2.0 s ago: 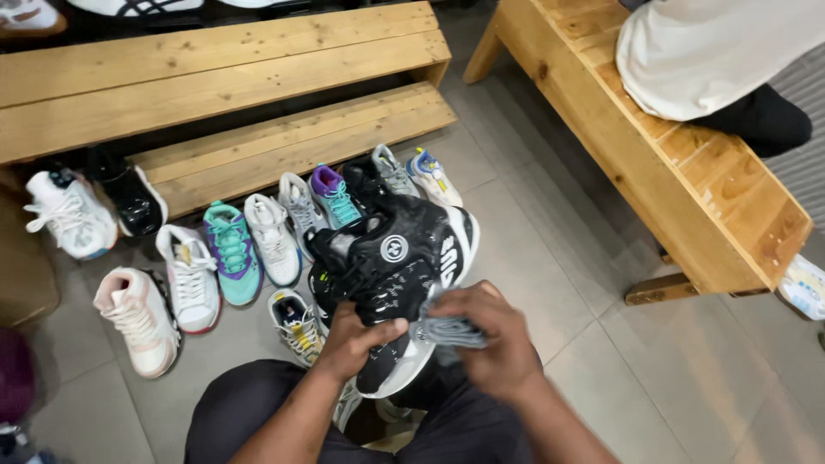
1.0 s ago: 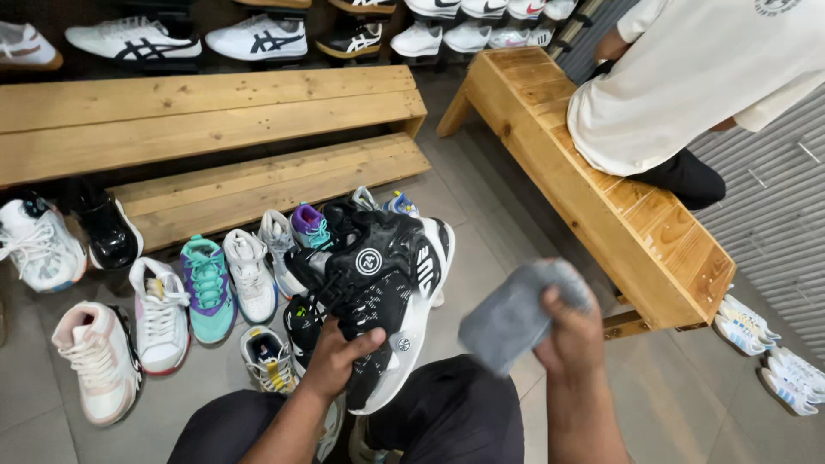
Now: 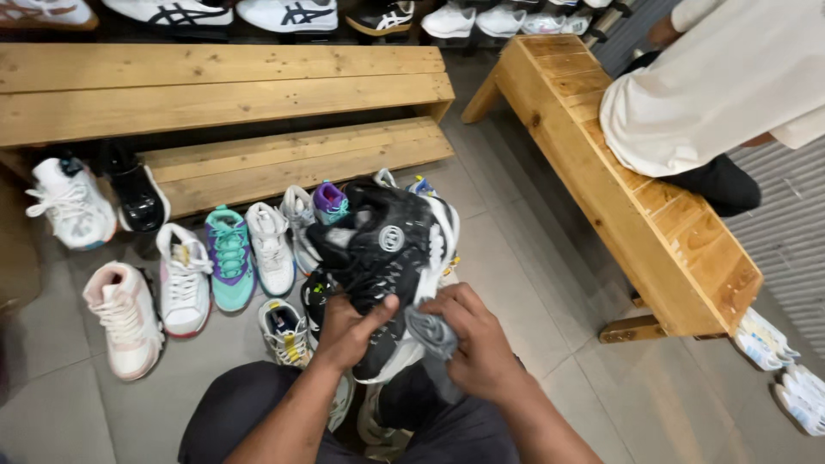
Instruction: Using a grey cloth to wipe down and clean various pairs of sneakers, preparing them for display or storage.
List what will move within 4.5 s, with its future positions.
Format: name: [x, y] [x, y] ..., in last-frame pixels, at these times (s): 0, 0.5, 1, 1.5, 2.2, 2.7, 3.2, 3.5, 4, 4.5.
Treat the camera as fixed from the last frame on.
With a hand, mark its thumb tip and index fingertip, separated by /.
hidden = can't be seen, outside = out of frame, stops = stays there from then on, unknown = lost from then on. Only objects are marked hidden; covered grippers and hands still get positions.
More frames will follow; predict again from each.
black high-top sneaker with white sole: [391, 271] [399, 275] [397, 279] [395, 279] [388, 276] [383, 269] [388, 274] [380, 268] [369, 266] [373, 257]
grey cloth: [433, 342] [439, 348] [445, 333] [484, 272] [426, 334] [402, 370] [407, 376] [439, 331] [412, 302] [421, 314]
left hand: [396, 303]/[393, 289] [406, 309]/[388, 274] [401, 315]/[400, 297] [389, 309]/[391, 284] [406, 304]/[386, 283] [399, 298]/[376, 274] [401, 301]/[391, 293] [387, 290]/[387, 276] [378, 283]/[377, 271] [395, 274]/[375, 272]
right hand: [441, 337]/[419, 318] [444, 353]/[431, 341] [448, 344]/[443, 342] [498, 288]/[478, 261] [436, 344]/[418, 330] [416, 384]/[397, 371] [418, 382]/[400, 373] [431, 330]/[426, 325] [425, 322]/[404, 302] [417, 325]/[417, 299]

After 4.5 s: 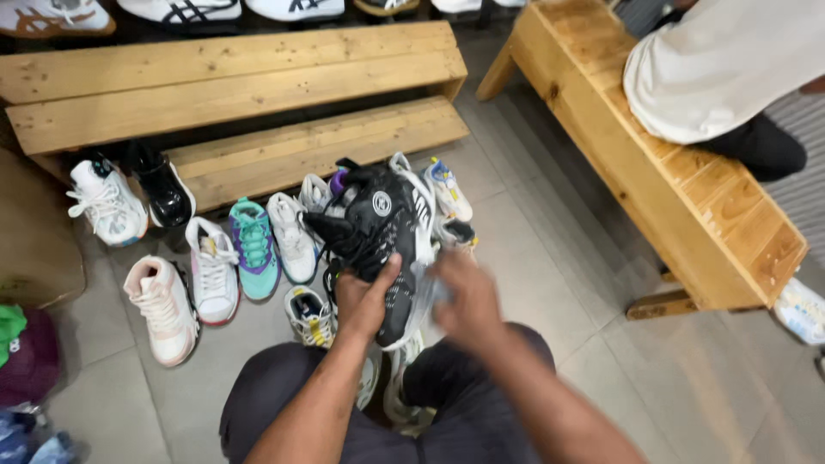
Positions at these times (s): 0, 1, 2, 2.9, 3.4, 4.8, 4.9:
black high-top sneaker with white sole: [384, 242] [385, 249] [404, 261] [410, 266] [414, 271] [427, 281] [410, 273]
grey cloth: [433, 296] [436, 274] [453, 298] [472, 295] [509, 253] [488, 307] [480, 309]
left hand: [406, 258]/[387, 257] [405, 270]/[383, 257] [420, 285]/[403, 278] [414, 292]/[416, 277] [415, 303]/[419, 283] [430, 317]/[422, 277] [410, 311]/[397, 276]
right hand: [429, 307]/[429, 282] [431, 293]/[430, 275] [457, 309]/[444, 298] [466, 298]/[454, 291] [520, 249]/[516, 238] [492, 319]/[484, 300] [484, 321]/[473, 311]

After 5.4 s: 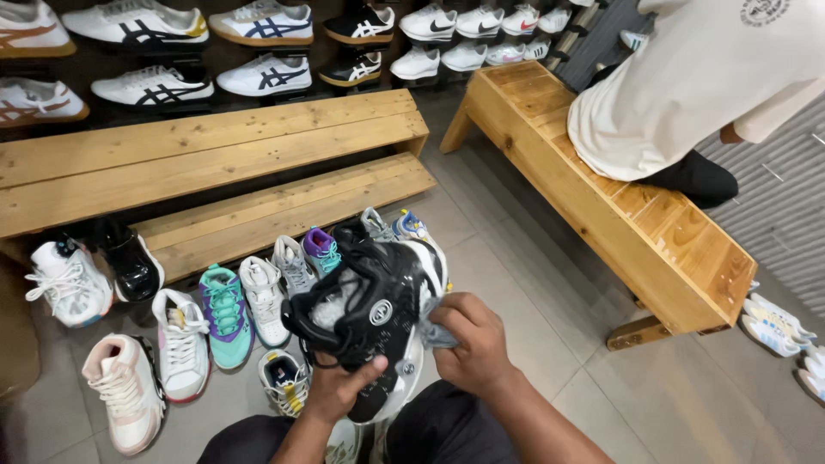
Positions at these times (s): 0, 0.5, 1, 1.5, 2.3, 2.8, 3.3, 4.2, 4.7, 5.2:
black high-top sneaker with white sole: [374, 325] [384, 347] [411, 358] [374, 333] [373, 326] [369, 324] [373, 316] [337, 305] [332, 301] [312, 303]
grey cloth: [437, 329] [459, 301] [486, 334] [487, 329] [431, 339] [424, 365] [439, 301] [386, 313] [390, 305] [405, 389]
left hand: [382, 365]/[356, 320] [396, 388]/[384, 342] [412, 402]/[398, 353] [384, 377]/[376, 340] [379, 352]/[381, 331] [373, 352]/[381, 330] [377, 344]/[380, 323] [369, 312]/[346, 319] [345, 317]/[337, 307] [318, 318]/[320, 308]
right hand: [446, 339]/[432, 326] [476, 319]/[459, 302] [498, 353]/[488, 335] [491, 339]/[489, 325] [429, 345]/[417, 333] [444, 377]/[415, 367] [451, 311]/[430, 295] [396, 329]/[380, 309] [397, 316]/[383, 303] [402, 380]/[397, 362]

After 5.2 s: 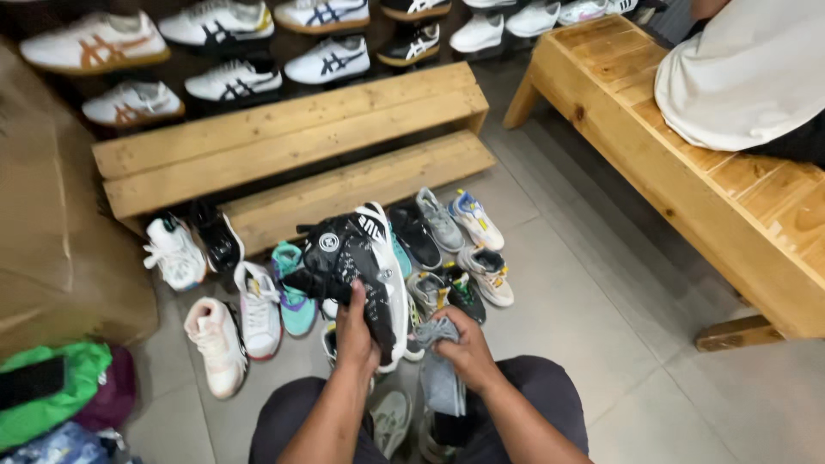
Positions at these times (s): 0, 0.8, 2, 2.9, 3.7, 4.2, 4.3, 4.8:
black high-top sneaker with white sole: [355, 277] [395, 272] [316, 304] [326, 308] [316, 302] [318, 299] [316, 301] [329, 293]
grey cloth: [441, 365] [462, 374] [337, 373] [404, 304] [387, 318] [371, 336] [406, 310] [381, 327]
left hand: [358, 291]/[363, 282] [312, 328]/[313, 304] [344, 333]/[353, 344] [348, 329]/[335, 315] [332, 329]/[324, 314] [332, 325]/[330, 313] [332, 327]/[329, 314] [342, 318]/[337, 306]
right hand: [439, 356]/[434, 338] [451, 328]/[433, 332] [344, 388]/[337, 376] [407, 322]/[402, 307] [395, 332]/[383, 318] [381, 349]/[366, 336] [414, 321]/[404, 302] [391, 340]/[380, 328]

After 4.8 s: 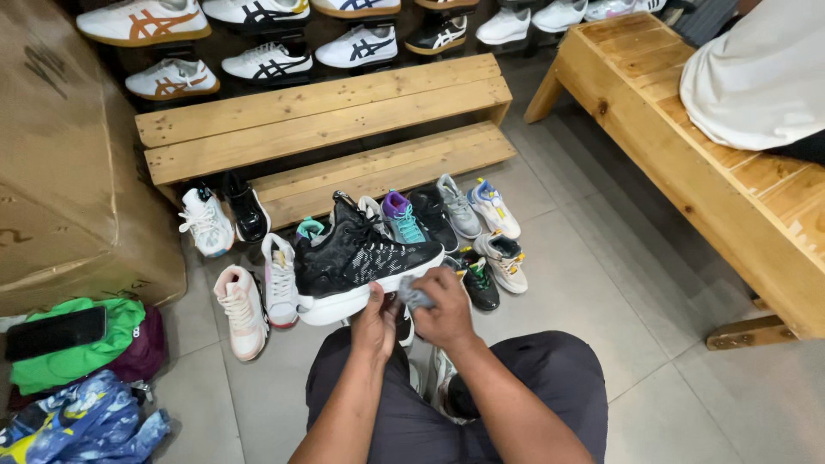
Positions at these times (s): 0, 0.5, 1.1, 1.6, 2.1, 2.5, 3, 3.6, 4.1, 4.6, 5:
black high-top sneaker with white sole: [363, 262] [358, 266] [364, 261] [381, 272] [408, 266] [444, 258] [412, 293] [420, 272] [415, 270] [416, 273] [422, 273]
grey cloth: [414, 294] [413, 290] [462, 262] [472, 323] [461, 312] [463, 316] [464, 315] [481, 273] [448, 301] [481, 276] [487, 274]
left hand: [376, 284]/[369, 275] [372, 286]/[369, 279] [369, 285]/[375, 275] [407, 303]/[372, 272] [450, 310]/[434, 277] [486, 334]/[389, 248] [398, 363]/[375, 304] [413, 310]/[397, 294] stops
right hand: [422, 307]/[413, 294] [419, 304]/[415, 286] [472, 273]/[470, 254] [476, 301]/[476, 280] [472, 298]/[476, 283] [473, 301]/[478, 285] [465, 300]/[475, 286] [484, 291]/[483, 276] [456, 312]/[444, 299] [490, 284]/[486, 269] [494, 283]/[490, 267]

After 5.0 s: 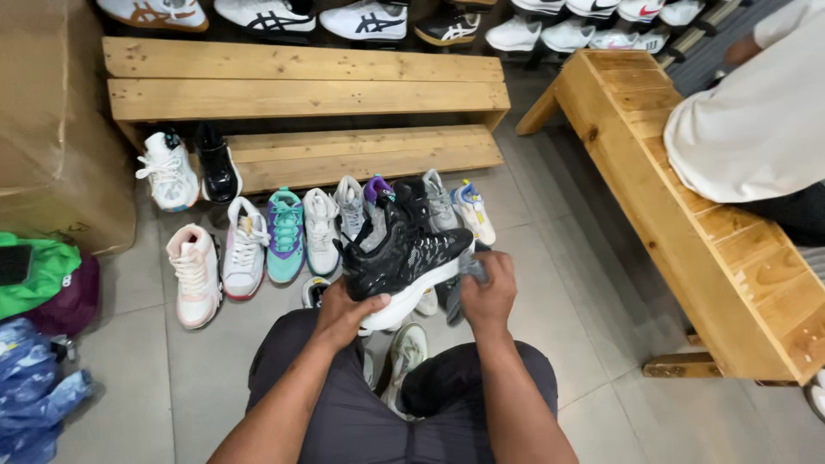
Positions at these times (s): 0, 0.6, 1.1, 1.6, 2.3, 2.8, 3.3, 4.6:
black high-top sneaker with white sole: [402, 262] [396, 258] [392, 257] [368, 249] [375, 249] [390, 256] [400, 256] [411, 271]
grey cloth: [468, 273] [409, 317] [408, 339] [456, 310] [495, 283] [450, 266] [421, 294] [422, 356]
left hand: [391, 305]/[375, 284] [382, 297]/[375, 284] [357, 295]/[357, 266] [329, 303]/[341, 266] [335, 304]/[348, 271] [365, 294]/[368, 273] [382, 293]/[380, 275] [393, 313]/[379, 285]
right hand: [473, 284]/[473, 267] [413, 314]/[410, 300] [405, 332]/[398, 316] [453, 317]/[461, 296] [494, 289]/[489, 273] [469, 288]/[460, 261] [446, 311]/[425, 296] [427, 353]/[417, 344]

